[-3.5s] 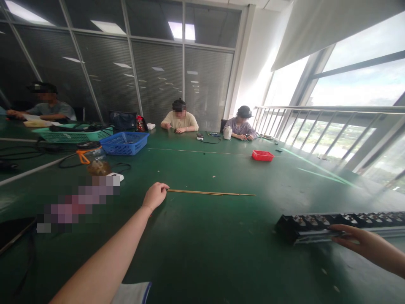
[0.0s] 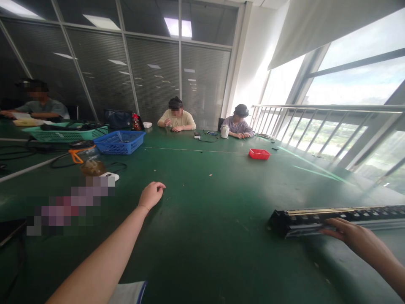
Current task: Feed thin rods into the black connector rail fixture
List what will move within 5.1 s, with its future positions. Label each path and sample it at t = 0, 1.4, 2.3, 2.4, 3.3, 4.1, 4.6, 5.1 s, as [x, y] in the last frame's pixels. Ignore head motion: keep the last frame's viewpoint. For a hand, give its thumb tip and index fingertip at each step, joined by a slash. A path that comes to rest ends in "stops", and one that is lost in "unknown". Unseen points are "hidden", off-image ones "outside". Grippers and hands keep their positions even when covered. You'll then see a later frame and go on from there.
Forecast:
long black connector rail: [354, 220] [266, 215] stops
thin brass rod: [335, 209] [335, 209] [238, 203] [236, 199] [213, 192] stops
thin brass rod: [326, 210] [326, 210] [326, 210] [326, 210] [326, 210] [225, 204] [222, 186] [203, 195]
left hand: [161, 189]/[165, 190] [182, 196]/[182, 196] [183, 201]/[181, 204] [184, 193]/[182, 195] [175, 191]/[175, 194] [183, 203]/[183, 206] [184, 186]/[184, 190] [174, 194]/[175, 197]
right hand: [323, 223]/[324, 223] [211, 223]/[212, 217] stops

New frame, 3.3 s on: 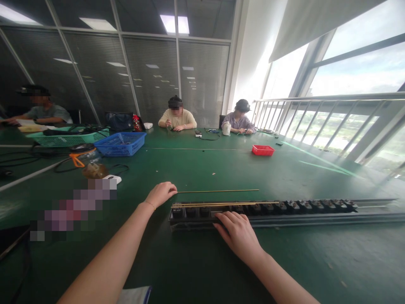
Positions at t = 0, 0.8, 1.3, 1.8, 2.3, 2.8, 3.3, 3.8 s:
thin brass rod: [227, 203] [229, 203] [225, 185] [206, 194] stops
left hand: [178, 191]/[177, 194] [186, 204]/[186, 207] [186, 186]/[185, 191] [177, 195]/[177, 197] [180, 174]/[181, 176] [185, 200]/[186, 203] [187, 196]/[186, 201] [190, 199]/[189, 203]

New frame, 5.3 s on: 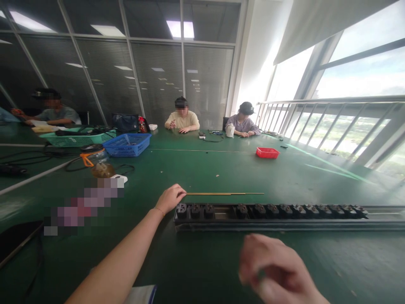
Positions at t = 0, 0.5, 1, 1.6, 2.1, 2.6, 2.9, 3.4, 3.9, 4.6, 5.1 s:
long black connector rail: [280, 217] [280, 217] [280, 217] [299, 221] [368, 219] [370, 222] [374, 227] stops
thin brass rod: [221, 193] [221, 193] [221, 193] [221, 193] [221, 193] [221, 193] [221, 193] [218, 193] [220, 191] [365, 205] [366, 211]
thin brass rod: [210, 193] [210, 193] [210, 193] [210, 193] [210, 193] [210, 193] [210, 193] [208, 194] [212, 192] [353, 208] [355, 213]
thin brass rod: [204, 194] [202, 194] [202, 195] [202, 194] [202, 195] [202, 194] [202, 195] [201, 195] [205, 191] [342, 209] [344, 214]
left hand: [185, 193]/[186, 195] [184, 193]/[184, 195] [183, 194]/[180, 195] [184, 195]/[180, 196] [184, 195]/[180, 197] [185, 194]/[180, 197] [174, 185]/[176, 187] [172, 189]/[174, 190] stops

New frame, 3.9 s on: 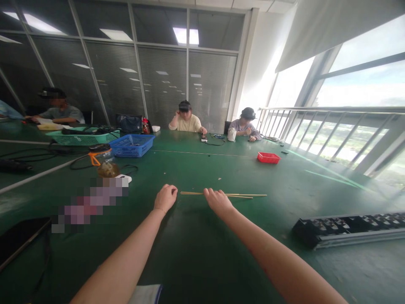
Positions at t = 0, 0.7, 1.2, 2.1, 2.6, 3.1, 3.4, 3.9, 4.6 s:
long black connector rail: [367, 229] [367, 229] [367, 229] [367, 229] [367, 229] [359, 222] [323, 217] [278, 216] [277, 216]
thin brass rod: [225, 194] [367, 212] [368, 218] [359, 214] [359, 214] [359, 214] [359, 214] [359, 214] [233, 203]
thin brass rod: [216, 195] [355, 214] [356, 219] [227, 204] stops
thin brass rod: [210, 193] [345, 216] [346, 220] [218, 205] stops
left hand: [177, 190]/[177, 192] [178, 190]/[179, 192] [178, 190]/[179, 191] [178, 191]/[180, 191] [178, 191]/[180, 191] [178, 191]/[180, 192] [178, 191]/[180, 192] [180, 188]/[181, 188] [193, 201]/[191, 206]
right hand: [209, 198]/[207, 193] [363, 221]/[335, 209] [356, 234]/[335, 217] [354, 235]/[334, 213] [357, 248]/[345, 229] [321, 224]/[318, 227] [268, 222]/[270, 220] [217, 225]/[219, 221] [227, 224]/[223, 214]

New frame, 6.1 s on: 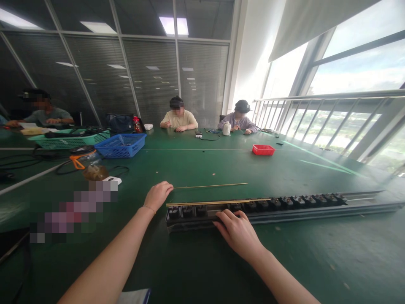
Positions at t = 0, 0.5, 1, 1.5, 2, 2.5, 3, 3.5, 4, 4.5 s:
thin brass rod: [218, 202] [218, 202] [221, 202] [213, 183] [200, 189] stops
thin brass rod: [208, 203] [208, 203] [208, 203] [208, 203] [208, 203] [208, 203] [212, 198] [194, 190] stops
left hand: [173, 188]/[174, 191] [182, 185]/[182, 186] [183, 205]/[180, 208] [178, 187]/[177, 190] [171, 192]/[171, 195] [177, 172]/[177, 174] [184, 197]/[186, 200] [173, 193]/[174, 196] [160, 188]/[160, 188] [161, 188]/[161, 189]

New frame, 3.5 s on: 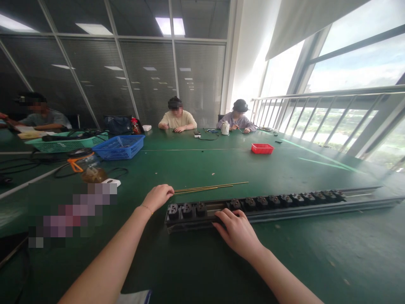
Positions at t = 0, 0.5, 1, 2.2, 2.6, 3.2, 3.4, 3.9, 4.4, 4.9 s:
long black connector rail: [267, 209] [267, 209] [271, 211] [335, 212] [335, 212] [335, 212] [335, 212] [335, 212] [335, 212] [363, 208]
thin brass rod: [210, 186] [210, 186] [210, 186] [204, 188] [204, 188] [257, 178] [324, 193] [329, 198] stops
thin brass rod: [199, 189] [199, 189] [199, 189] [196, 190] [197, 190] [248, 184] [314, 195] [319, 201] stops
thin brass rod: [193, 190] [189, 191] [190, 190] [190, 192] [191, 190] [241, 188] [304, 197] [308, 203] stops
left hand: [172, 193]/[174, 197] [160, 189]/[159, 190] [160, 190]/[161, 190] stops
right hand: [216, 222]/[215, 216] [216, 222]/[214, 216] [220, 222]/[222, 219] [218, 192]/[214, 188] [191, 199]/[191, 192] [264, 187]/[246, 177] [322, 201]/[301, 190] [322, 210]/[305, 198] [322, 212]/[310, 193] [317, 221]/[312, 213]

